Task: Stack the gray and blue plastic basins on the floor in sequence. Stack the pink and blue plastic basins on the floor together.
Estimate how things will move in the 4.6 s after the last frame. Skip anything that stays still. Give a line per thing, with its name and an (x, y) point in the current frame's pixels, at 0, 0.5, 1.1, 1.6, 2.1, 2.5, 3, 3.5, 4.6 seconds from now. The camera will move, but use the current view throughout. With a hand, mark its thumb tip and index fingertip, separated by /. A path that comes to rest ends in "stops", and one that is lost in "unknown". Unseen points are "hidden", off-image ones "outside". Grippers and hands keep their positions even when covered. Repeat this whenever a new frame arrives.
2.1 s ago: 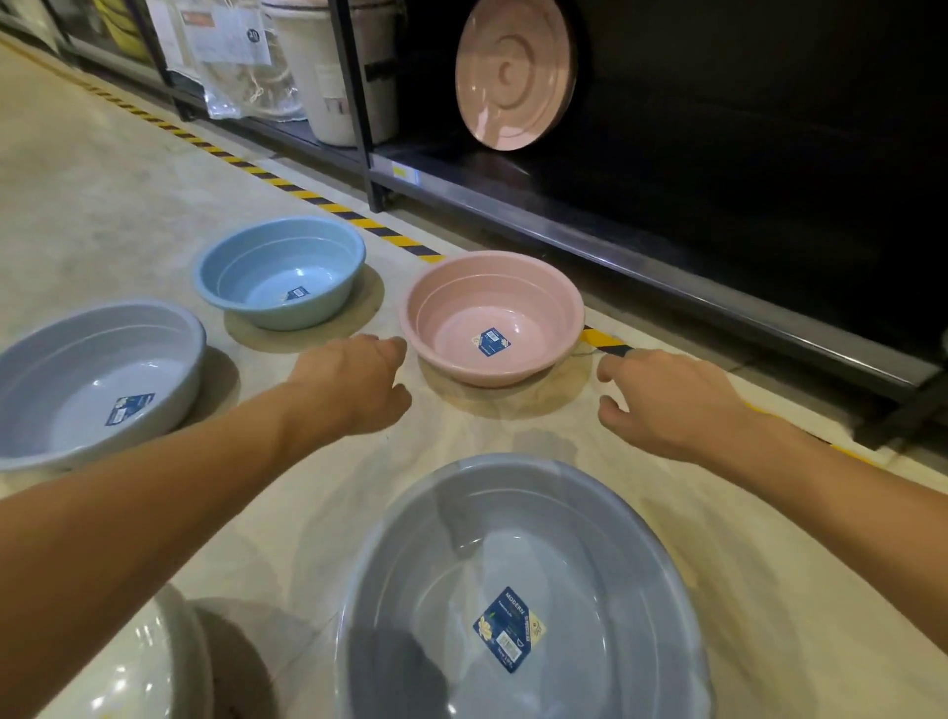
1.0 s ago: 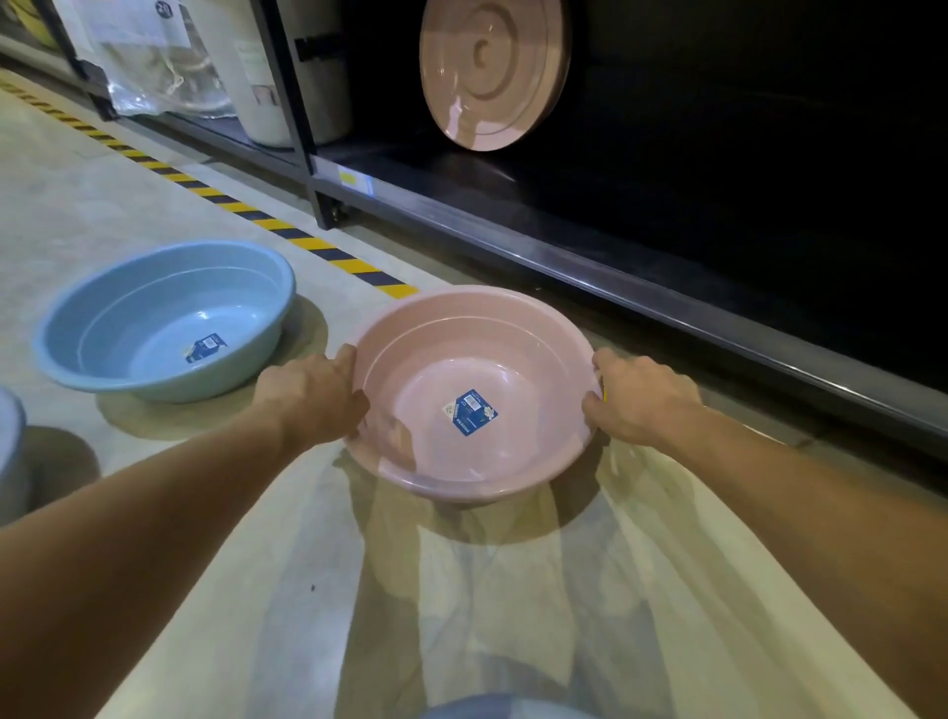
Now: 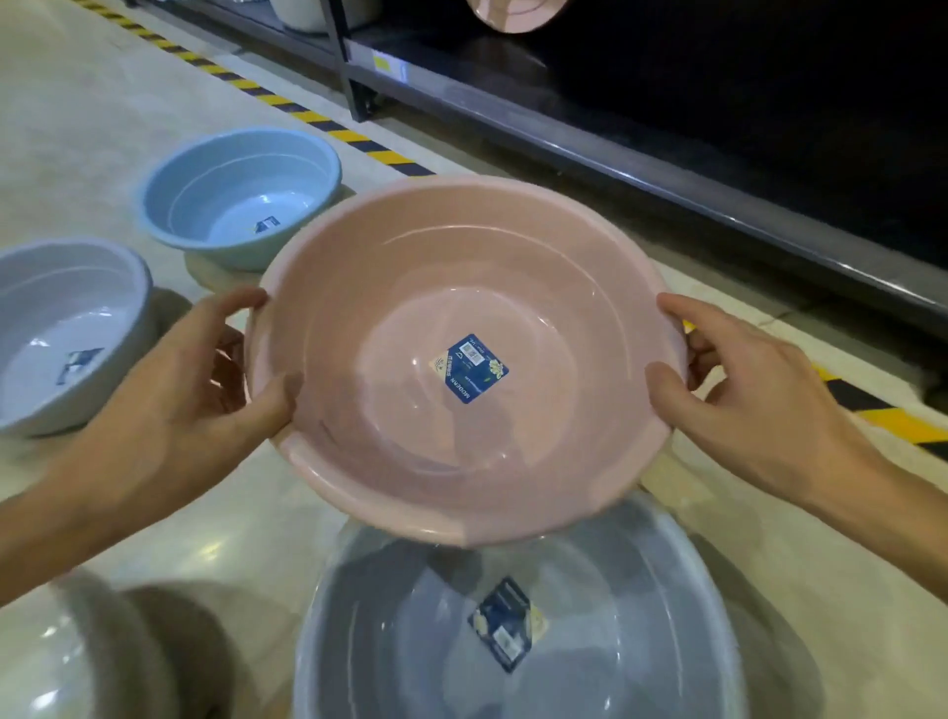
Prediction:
pink plastic basin: (467, 360) (504, 653) (520, 686) (524, 694) (478, 598) stops
left hand: (313, 370)/(294, 299) outside/(235, 592) outside/(298, 660) outside/(317, 664) (338, 535)/(329, 478) unknown
right hand: (650, 369)/(654, 295) (749, 668)/(743, 541) (725, 715)/(723, 606) outside/(715, 617) (623, 492)/(610, 450) unknown

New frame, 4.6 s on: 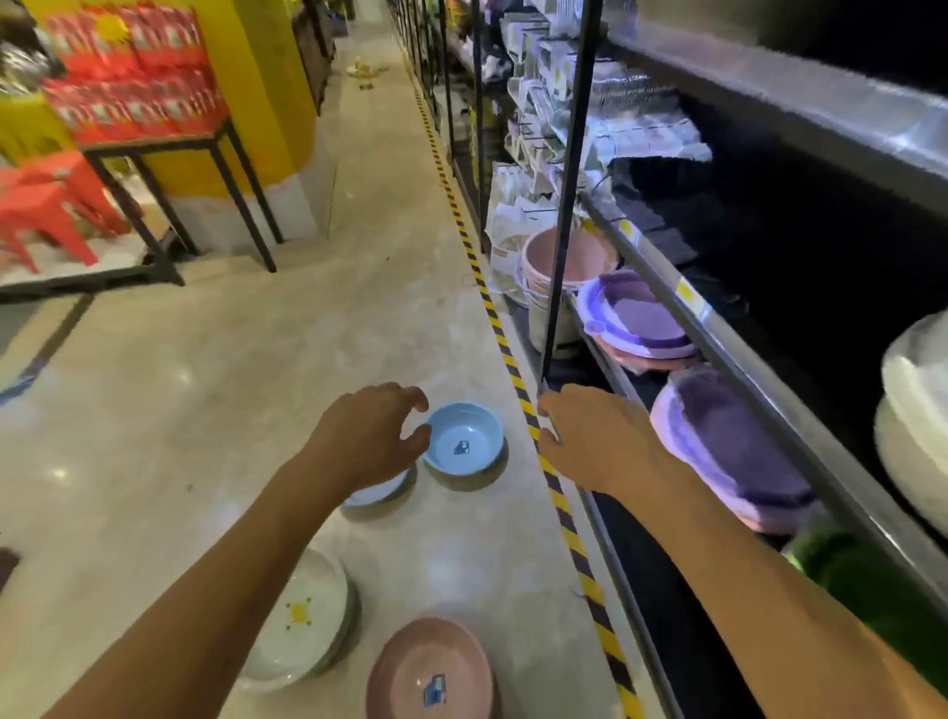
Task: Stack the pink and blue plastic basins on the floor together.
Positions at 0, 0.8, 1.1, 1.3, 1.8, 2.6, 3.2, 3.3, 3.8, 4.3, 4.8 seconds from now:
light blue plastic basin: (462, 439) (462, 439) (462, 439) (462, 439) (462, 439) (457, 439) (425, 414) (417, 414) (381, 439) (366, 452) (367, 463)
left hand: (430, 424)/(427, 402) (408, 291)/(398, 285) (399, 307)/(389, 302) (408, 339)/(399, 333) (428, 433)/(423, 427) (427, 445)/(419, 434) (394, 421)/(385, 410) (385, 423)/(377, 412) (346, 462)/(335, 454) (334, 477)/(322, 470) (336, 486)/(323, 479)
right hand: (539, 421)/(544, 412) (488, 283)/(492, 286) (460, 291)/(461, 291) (465, 322)/(464, 320) (482, 410)/(481, 404) (489, 418)/(483, 403) (458, 389)/(449, 375) (446, 387)/(437, 372) (401, 405)/(387, 394) (382, 415)/(367, 405) (381, 426)/(369, 416)

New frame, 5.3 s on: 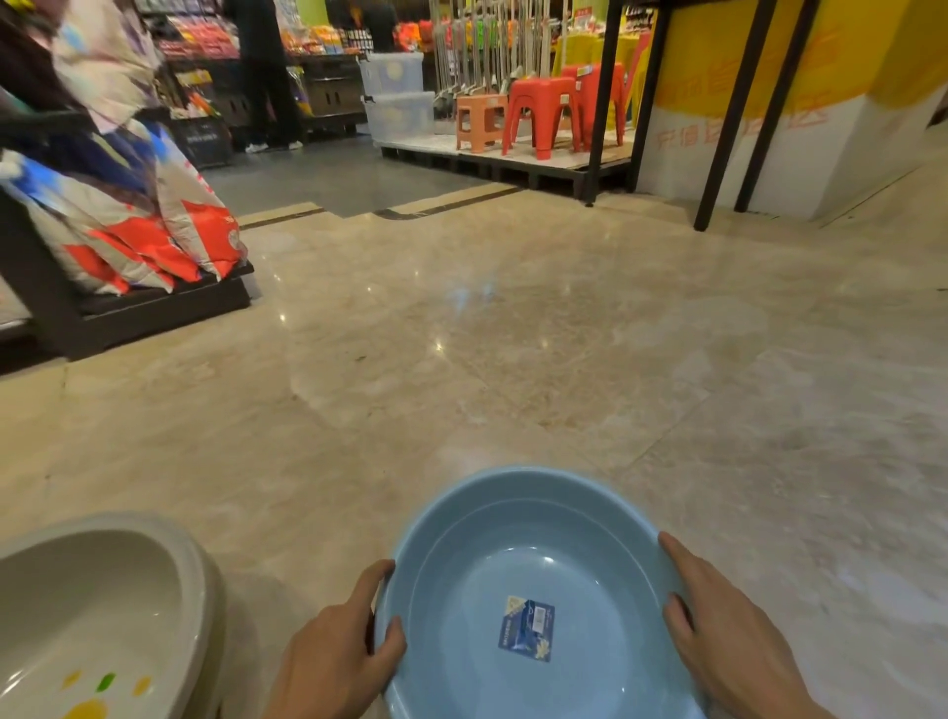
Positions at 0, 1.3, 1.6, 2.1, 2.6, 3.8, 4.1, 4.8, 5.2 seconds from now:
light blue plastic basin: (536, 615) (492, 475) (348, 325) outside outside hidden hidden hidden hidden
left hand: (403, 611)/(397, 544) (338, 446)/(345, 401) (181, 311)/(186, 266) outside unknown
right hand: (669, 585)/(663, 519) (630, 431)/(616, 375) (529, 277)/(515, 227) (199, 200)/(191, 156) outside unknown

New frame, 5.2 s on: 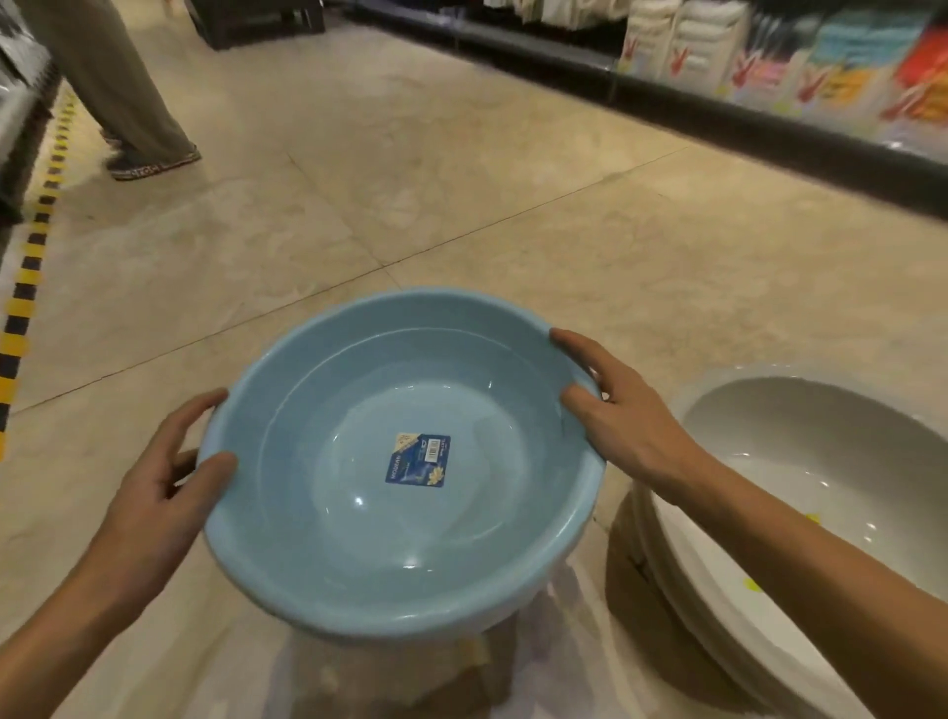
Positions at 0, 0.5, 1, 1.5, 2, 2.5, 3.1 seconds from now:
light blue plastic basin: (403, 460) (720, 410) outside (885, 519) (869, 519) (882, 519) (871, 519)
white basin with yellow and green print: (815, 519) (815, 519) (815, 519) (815, 519) (815, 519) (815, 519) (933, 662)
left hand: (236, 453)/(229, 382) (541, 324)/(563, 261) (749, 392)/(783, 337) (717, 408)/(741, 355) (705, 407)/(725, 353) (732, 395)/(713, 338) (718, 425)/(728, 374)
right hand: (565, 382)/(548, 322) outside outside outside outside outside outside

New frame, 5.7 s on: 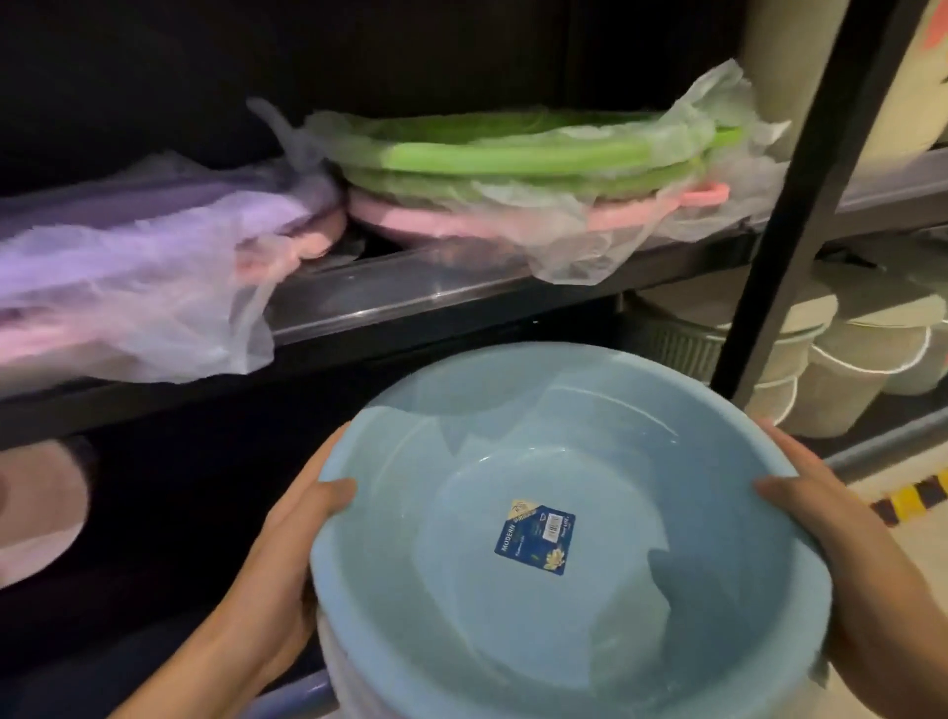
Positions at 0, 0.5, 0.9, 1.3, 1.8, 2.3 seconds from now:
pink plastic basin: hidden hidden (374, 565) (355, 558) (352, 561) (330, 562)
light blue plastic basin: (567, 537) (438, 513) (361, 475) (340, 472) (337, 474) (317, 463)
gray plastic basin: hidden hidden (383, 581) (363, 572) (359, 576) hidden
white basin with yellow and green print: (348, 685) (459, 669) (388, 604) (365, 591) (359, 593) (334, 587)
left hand: (363, 485)/(397, 419) (270, 513)/(262, 460) (222, 496)/(210, 456) (211, 492)/(204, 453) (206, 490)/(199, 455) (179, 517)/(176, 491)
right hand: (741, 475)/(722, 409) (542, 433)/(531, 395) (447, 418)/(439, 384) (427, 418)/(419, 390) (427, 422)/(417, 396) (419, 435)/(434, 417)

